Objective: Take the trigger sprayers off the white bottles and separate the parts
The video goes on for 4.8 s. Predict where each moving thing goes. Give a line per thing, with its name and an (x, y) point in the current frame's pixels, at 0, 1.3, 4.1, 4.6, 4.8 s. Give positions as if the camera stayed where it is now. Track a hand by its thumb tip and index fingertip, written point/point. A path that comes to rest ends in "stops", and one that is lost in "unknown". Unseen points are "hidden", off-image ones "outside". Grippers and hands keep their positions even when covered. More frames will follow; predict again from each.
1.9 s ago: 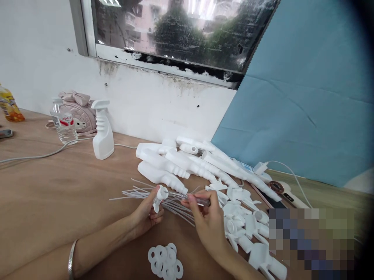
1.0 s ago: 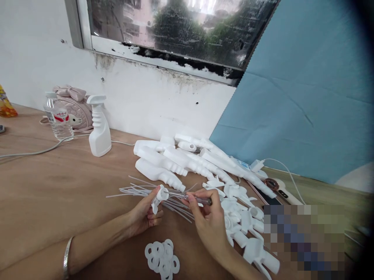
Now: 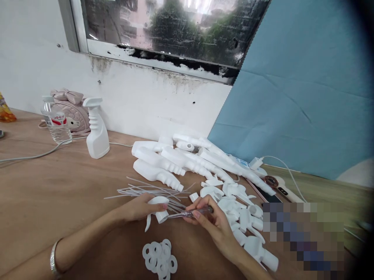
white plastic bottle: (98, 138) (98, 138) (124, 154) (121, 160) (121, 160)
white trigger sprayer: (158, 208) (191, 196) hidden hidden hidden
white trigger sprayer: (92, 103) (92, 103) (204, 208) (183, 245) (205, 227)
clear-handled screwdriver: (190, 213) (185, 246) stops
thin white dip tube: hidden hidden (157, 183) (131, 196) (121, 201)
left hand: (168, 205)/(163, 215) (174, 205)/(179, 198) (142, 171)/(136, 165) (162, 248)/(149, 255) (113, 186)/(112, 199)
right hand: (196, 211)/(199, 212) (205, 211)/(201, 211) (212, 211)/(208, 202) (190, 278)/(185, 250) (208, 245)/(204, 232)

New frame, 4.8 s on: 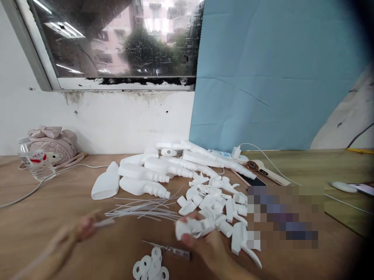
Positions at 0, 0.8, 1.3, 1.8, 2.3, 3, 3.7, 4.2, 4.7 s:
white trigger sprayer: (193, 229) (177, 220) (147, 208) (147, 215) (147, 215) (150, 221) (148, 226) (148, 230) (152, 248)
clear-handled screwdriver: (172, 250) (172, 250) (172, 250) (166, 220) (151, 226) (156, 229) (165, 219) (157, 235) (165, 227)
left hand: (87, 211)/(92, 224) (142, 220)/(147, 194) (150, 210)/(153, 203) (146, 214)/(146, 211) (143, 220)/(139, 218) (142, 223)/(141, 220) (147, 227)/(144, 227) (146, 233)/(146, 232) (151, 248)/(149, 244)
right hand: (180, 243)/(181, 232) (179, 217)/(172, 221) (182, 254)/(177, 243) (180, 229)/(172, 219) (161, 236)/(154, 225) (156, 224)/(166, 236) (164, 212)/(174, 232) (162, 235)/(169, 246) (165, 218)/(176, 235)

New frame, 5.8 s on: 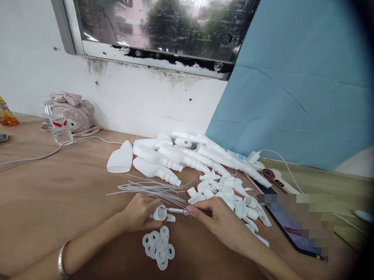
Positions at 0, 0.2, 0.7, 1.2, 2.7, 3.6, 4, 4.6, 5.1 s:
white trigger sprayer: (161, 214) (162, 223) (158, 193) (182, 182) (203, 185) (162, 212) (160, 210) (160, 198) (159, 202)
clear-handled screwdriver: (187, 212) (188, 217) (186, 225) (177, 223) (172, 226) stops
white ring gasket: hidden hidden (165, 230) (165, 230) (175, 237) (172, 200) hidden hidden hidden
left hand: (163, 218)/(159, 216) (166, 225)/(164, 218) (158, 198)/(166, 196) (191, 186)/(187, 184) (210, 194)/(208, 179) (168, 209)/(170, 205) (166, 208)/(164, 200) (169, 206)/(165, 188) (165, 194)/(162, 198)
right hand: (189, 205)/(201, 228) (188, 206)/(197, 228) (187, 221)/(186, 229) (184, 230)/(180, 223) (186, 243)/(182, 248) (171, 200)/(173, 203) (170, 206)/(165, 207) (173, 202)/(166, 203) (168, 202)/(165, 207)

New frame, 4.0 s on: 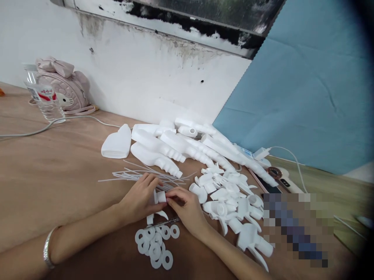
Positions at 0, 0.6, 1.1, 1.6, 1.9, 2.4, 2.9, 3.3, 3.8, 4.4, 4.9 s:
white trigger sprayer: (158, 202) (159, 192) (157, 196) (160, 197) (146, 184) (146, 190) (147, 193) (150, 204) (153, 196) (157, 186) (149, 183)
clear-handled screwdriver: (169, 222) (169, 222) (169, 222) (169, 222) (173, 219) (191, 216) hidden hidden hidden (179, 212) (179, 212)
left hand: (164, 201)/(163, 192) (169, 202)/(165, 181) (165, 188)/(161, 191) (164, 204)/(163, 190) (154, 169)/(157, 182) (153, 174)/(160, 184) (157, 177)/(159, 191) (163, 187)/(153, 207) unknown
right hand: (168, 199)/(164, 200) (174, 198)/(166, 200) (168, 197)/(164, 204) (167, 195)/(169, 193) (171, 214)/(170, 211) (192, 212)/(189, 212) (159, 210)/(149, 196) (162, 209)/(155, 203) (161, 205)/(158, 197) (162, 198)/(160, 189) (177, 200)/(172, 201)

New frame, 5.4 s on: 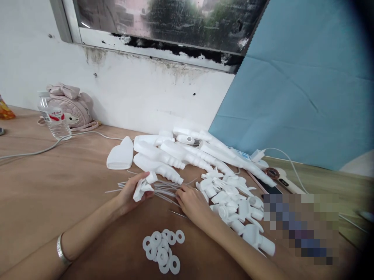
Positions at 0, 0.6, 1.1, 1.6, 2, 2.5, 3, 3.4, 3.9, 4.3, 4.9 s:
white plastic bottle: (120, 155) (120, 155) (120, 155) (120, 155) (120, 155) (120, 155) (120, 155) (121, 151) (94, 156) (74, 159) (86, 164)
white trigger sprayer: (145, 186) (152, 197) (155, 203) (157, 203) (155, 203) (156, 197) (161, 195) (178, 185) (196, 178) (197, 173) (193, 178)
thin white dip tube: (168, 198) (187, 133) (221, 184) (222, 187) (225, 192) (213, 188) (206, 152) (188, 154) (169, 157) (154, 160) (154, 171)
left hand: (153, 173)/(150, 180) (156, 182)/(165, 185) (160, 187)/(167, 189) (162, 191)/(166, 190) (166, 193)/(162, 193) (163, 184)/(163, 189) (157, 175)/(169, 189) (134, 163)/(128, 160) unknown
right hand: (180, 196)/(177, 198) (196, 176)/(196, 180) (168, 198)/(169, 198) (168, 195)/(170, 200) (168, 196)/(172, 206) (168, 192)/(167, 193) (154, 219)/(161, 188) (173, 188)/(171, 181) (188, 180)/(191, 174) (196, 175)/(192, 169) (193, 180)/(189, 172)

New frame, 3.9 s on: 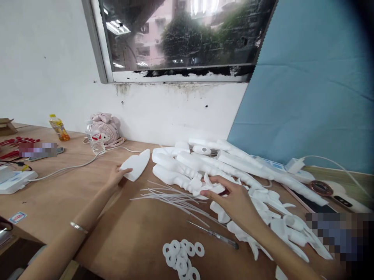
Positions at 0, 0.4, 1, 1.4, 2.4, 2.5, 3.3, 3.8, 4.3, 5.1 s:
white plastic bottle: (121, 167) (108, 169) (116, 174) (168, 176) (173, 188) (173, 189) (182, 184) (184, 179) (179, 184) (178, 184)
white trigger sprayer: (210, 187) (212, 183) (208, 188) (221, 181) (221, 195) (218, 200) (235, 180) (242, 175) (231, 180) (234, 176)
thin white dip tube: (184, 168) (171, 170) (170, 180) hidden hidden hidden hidden hidden hidden hidden
right hand: (202, 188)/(206, 183) (211, 185)/(208, 179) (208, 190)/(203, 182) (209, 186)/(212, 179) (209, 199)/(209, 187) (214, 204)/(206, 194) (217, 181)/(223, 172) (221, 173)/(230, 171) (216, 181)/(222, 170) (221, 176)/(222, 167)

